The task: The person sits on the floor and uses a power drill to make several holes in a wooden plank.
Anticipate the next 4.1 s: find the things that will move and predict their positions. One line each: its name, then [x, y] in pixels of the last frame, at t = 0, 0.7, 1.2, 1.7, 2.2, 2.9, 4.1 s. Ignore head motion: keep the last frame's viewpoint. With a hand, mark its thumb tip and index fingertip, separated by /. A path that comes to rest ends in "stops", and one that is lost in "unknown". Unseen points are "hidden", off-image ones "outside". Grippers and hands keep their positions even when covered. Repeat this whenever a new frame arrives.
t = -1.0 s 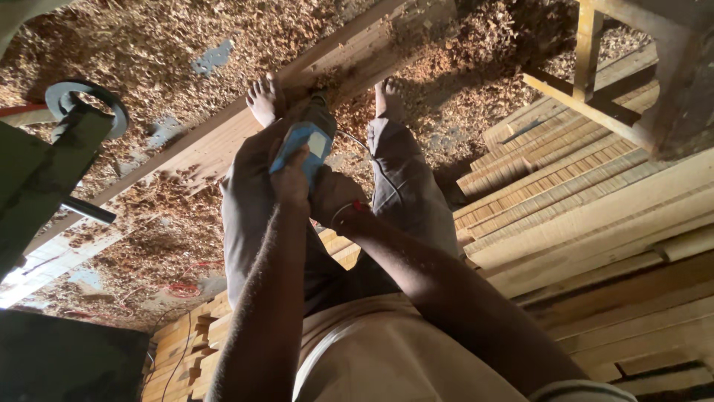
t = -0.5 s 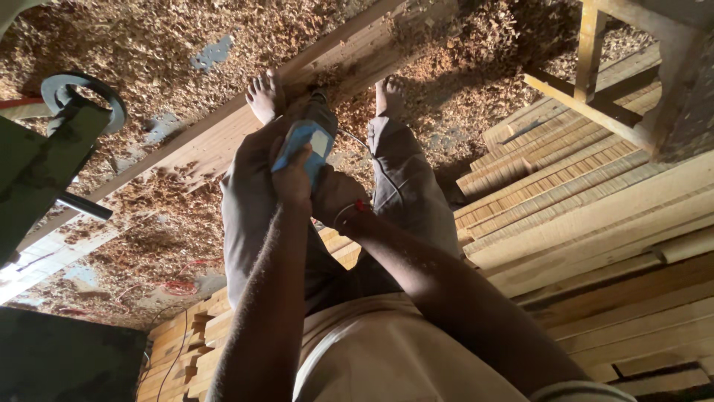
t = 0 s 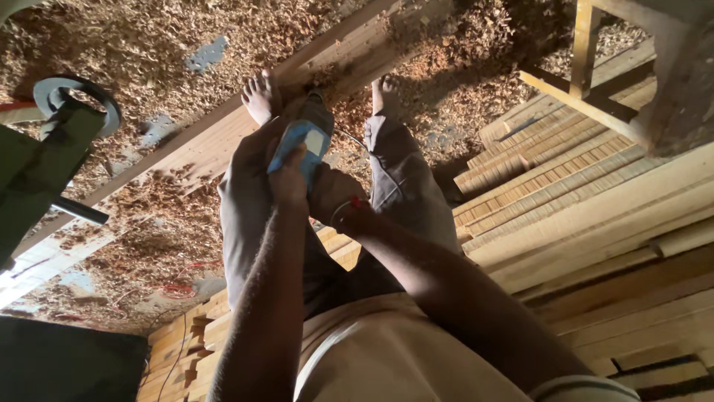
blue and black corded power drill: [305, 136] [308, 127] [304, 147] [291, 167] [314, 125] [312, 167] [565, 214]
left hand: [304, 150]/[285, 136] [316, 148]/[294, 136] [314, 166]/[287, 157] [297, 185]/[277, 173] [353, 134]/[327, 109] [313, 168]/[328, 168] [366, 229]/[354, 188]
right hand: [311, 182]/[320, 178] [323, 183]/[333, 178] [318, 197]/[309, 187] [320, 224]/[324, 195] [366, 173]/[372, 168] [336, 219]/[336, 203] [563, 208]/[591, 213]

